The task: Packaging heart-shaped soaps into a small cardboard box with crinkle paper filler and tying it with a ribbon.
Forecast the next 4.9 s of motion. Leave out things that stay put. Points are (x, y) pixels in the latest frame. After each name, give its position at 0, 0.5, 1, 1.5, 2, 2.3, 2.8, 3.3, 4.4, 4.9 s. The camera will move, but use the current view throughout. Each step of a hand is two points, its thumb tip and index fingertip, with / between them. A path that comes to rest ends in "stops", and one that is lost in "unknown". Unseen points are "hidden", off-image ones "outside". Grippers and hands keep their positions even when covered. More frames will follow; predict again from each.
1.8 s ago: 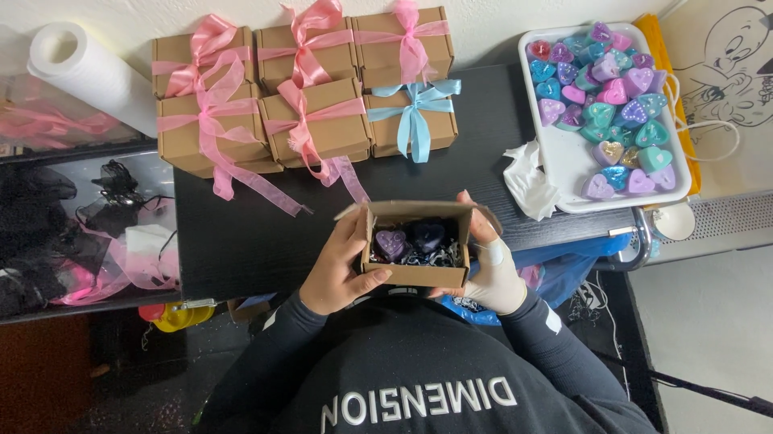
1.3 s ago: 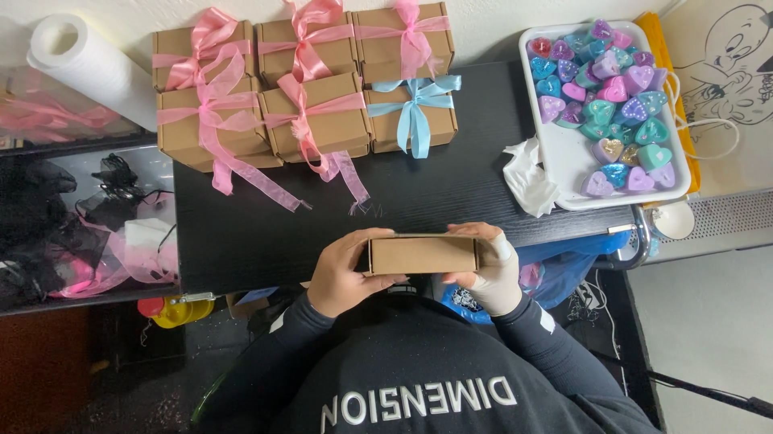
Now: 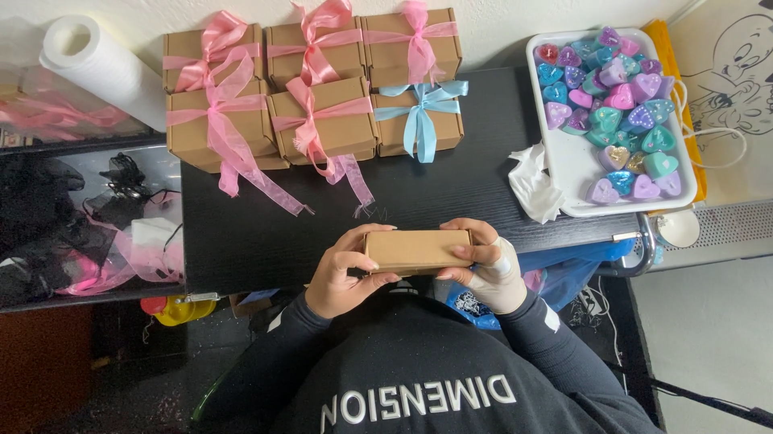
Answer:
small brown cardboard box: (418, 251) (420, 256) (444, 236) (458, 226) (462, 227) (463, 224) (463, 224) (459, 224) stops
sheer pink ribbon: hidden hidden hidden hidden hidden hidden (536, 276) (540, 291) (466, 285) (415, 283)
left hand: (400, 281)/(374, 256) (398, 278)/(377, 252) (423, 280)/(412, 193) (434, 266)/(438, 195) (439, 265)/(446, 200) (442, 264)/(446, 197) (442, 265)/(444, 196) (439, 264)/(439, 198) (422, 292)/(421, 306) (337, 271)/(339, 281)
right hand: (437, 280)/(456, 245) (436, 276)/(465, 254) (474, 275)/(501, 271) (523, 272)/(530, 267) (511, 283)/(509, 280) (530, 273)/(529, 272) (553, 271)/(555, 263) (543, 303)/(542, 270) (509, 288)/(494, 251) (494, 253)/(505, 196)

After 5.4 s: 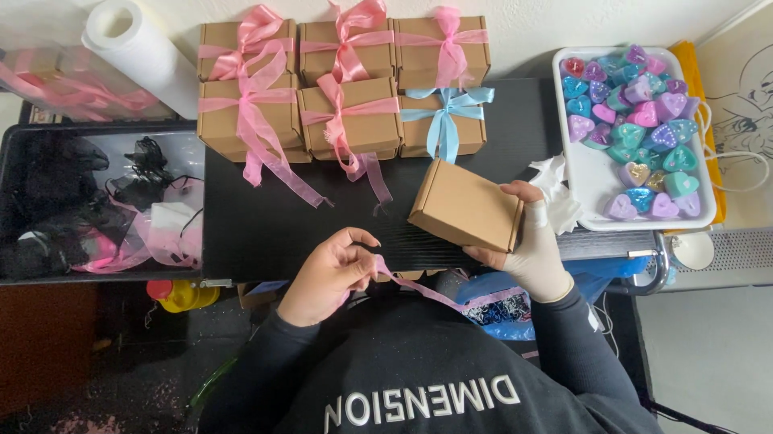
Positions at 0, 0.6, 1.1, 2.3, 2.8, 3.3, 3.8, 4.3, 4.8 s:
small brown cardboard box: (467, 207) (414, 230) (432, 281) (426, 240) (420, 225) (428, 251) (407, 243) (405, 244) (411, 241)
sheer pink ribbon: (429, 293) hidden hidden (459, 231) (452, 275) (496, 229) (504, 225) (503, 233) (502, 243)
left hand: (375, 262)/(377, 249) (388, 255)/(406, 247) (410, 275)/(418, 243) (387, 252)/(370, 178) (466, 279)/(468, 186) (456, 297)/(448, 194) (426, 299)/(449, 226) (421, 297)/(444, 232) (430, 297)/(448, 226)
right hand: (466, 260)/(495, 193) (415, 276)/(476, 222) (496, 232)/(422, 208) (431, 246)/(439, 192) (433, 259)/(430, 244) (499, 200)/(475, 207) (535, 190)/(510, 203) (559, 193)/(538, 206) (558, 256)/(546, 217)

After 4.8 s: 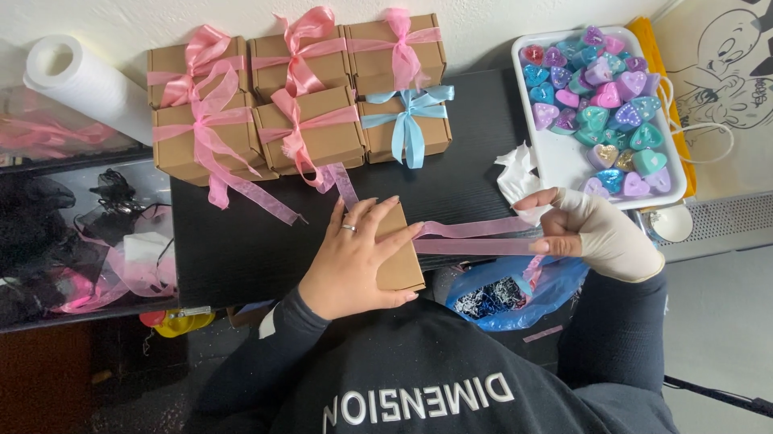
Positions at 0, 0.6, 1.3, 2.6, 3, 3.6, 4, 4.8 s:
small brown cardboard box: (386, 245) (407, 231) (413, 241) (441, 237) (442, 245) (470, 265) (490, 270) (444, 270)
sheer pink ribbon: (476, 237) (452, 225) (421, 266) (436, 240) (438, 249) (470, 267) (491, 276) (447, 273)
left hand: (411, 299)/(420, 227) (434, 254)/(436, 210) (415, 232)/(405, 189) (401, 236)/(411, 213) (408, 236)/(408, 220) (362, 276)/(383, 277) (352, 329)/(405, 287) (402, 286)/(411, 274)
right hand: (531, 245)/(518, 206) (365, 306)/(342, 276) (418, 214)/(417, 181) (471, 253)/(477, 267) (473, 264)/(473, 286) (517, 270)/(522, 289) (543, 275)/(559, 294) (497, 273)/(503, 291)

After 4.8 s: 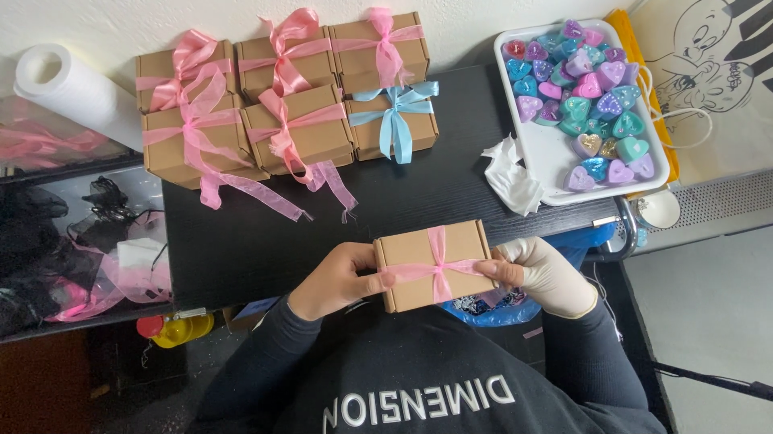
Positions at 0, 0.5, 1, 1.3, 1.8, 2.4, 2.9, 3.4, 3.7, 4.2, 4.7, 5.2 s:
small brown cardboard box: (435, 265) (415, 271) (402, 274) (403, 272) (403, 249) (412, 236) (413, 235) (406, 234) (411, 236) (408, 236) (415, 237) (418, 239)
sheer pink ribbon: (437, 268) (416, 275) (402, 278) (404, 274) (404, 252) (411, 229) (416, 227) (441, 240) (371, 213) (396, 226) (411, 230) (418, 226)
left hand: (393, 281)/(402, 271) (362, 269)/(401, 257) (348, 264)/(394, 253) (352, 264)/(392, 251) (363, 240)/(393, 237) (394, 231)/(373, 203) (397, 231)/(359, 196) (446, 292)/(438, 240) (339, 195)/(341, 161) (318, 203)/(307, 171) (411, 254)/(407, 237) (419, 243)/(408, 233)
right hand: (487, 266)/(493, 284) (472, 273)/(455, 263) (460, 282)/(442, 274) (459, 276)/(457, 276) (456, 254)/(479, 262) (444, 233)/(470, 247) (455, 218)/(454, 231) (453, 221)/(447, 231) (457, 223)/(451, 236) (458, 243)/(474, 248) (464, 246)/(474, 251) (466, 218)/(458, 230)

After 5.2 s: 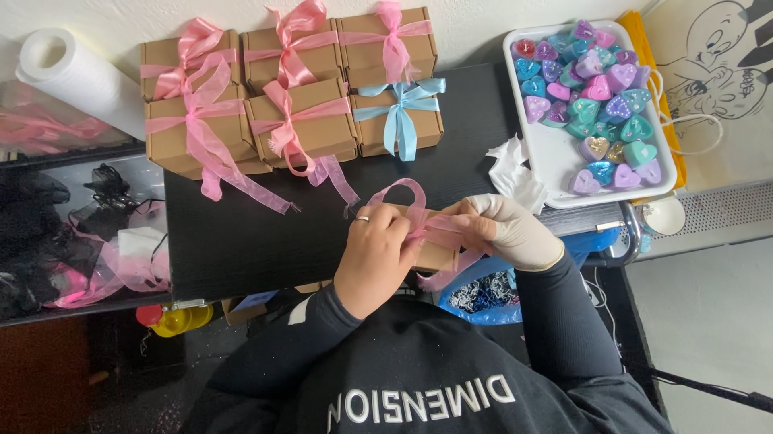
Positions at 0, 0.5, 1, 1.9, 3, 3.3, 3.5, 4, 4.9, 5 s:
small brown cardboard box: (419, 237) (421, 236) (412, 230) (408, 210) (398, 225) (399, 223) (398, 233) stops
sheer pink ribbon: (420, 224) (427, 223) (421, 217) (410, 242) (407, 240) (405, 232) (403, 231) (400, 233) (410, 237) (409, 236)
left hand: (420, 241)/(409, 231) (414, 232)/(408, 232) (411, 228)/(408, 225) (404, 211)/(404, 210) (414, 237)/(408, 223) (403, 235)/(375, 209) (394, 285)/(366, 253) (276, 300)/(276, 289) (369, 247)/(347, 255) (364, 246)/(342, 254)
right hand: (469, 217)/(460, 229) (426, 266)/(436, 238) (414, 258)/(427, 241) (457, 271)/(465, 247) (417, 238)/(434, 214) (429, 233)/(435, 217) (429, 232)/(433, 218) (432, 228)/(435, 218) (451, 221)/(446, 207) (450, 223)/(444, 216)

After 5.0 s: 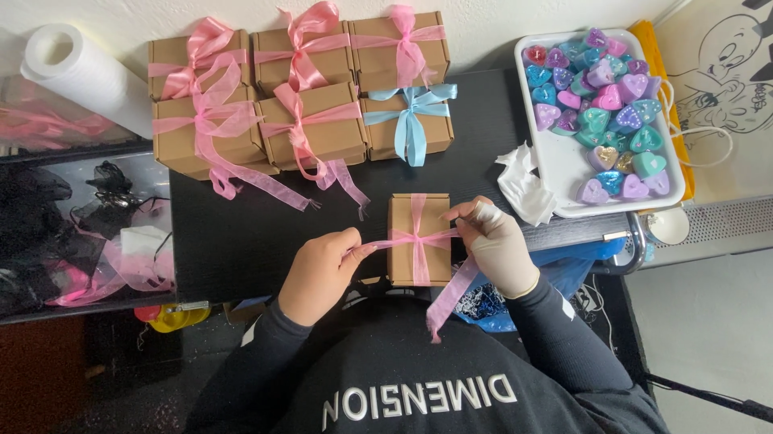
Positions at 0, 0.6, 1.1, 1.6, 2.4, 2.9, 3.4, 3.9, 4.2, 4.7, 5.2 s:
sheer pink ribbon: (418, 240) (406, 251) (418, 244) (423, 239) (429, 243) (432, 248) (418, 250) (426, 248) (428, 252) (424, 250) (419, 253)
left hand: (373, 249)/(350, 257) (377, 293)/(377, 293) (411, 254)/(431, 241) (421, 249)/(428, 227) (420, 247)/(422, 248) (425, 253)/(428, 253) (426, 245)/(432, 206) (428, 245)/(433, 238) (432, 251)/(435, 245) (421, 250)/(421, 210) (376, 247)/(376, 221)
right hand: (458, 228)/(453, 221) (434, 260)/(433, 248) (443, 250)/(440, 250) (450, 239)/(437, 224) (474, 236)/(461, 206) (464, 214)/(457, 190) (415, 277)/(436, 259) (448, 252)/(470, 239) (435, 244)/(462, 229) (432, 263)/(439, 250) (457, 245)/(459, 249)

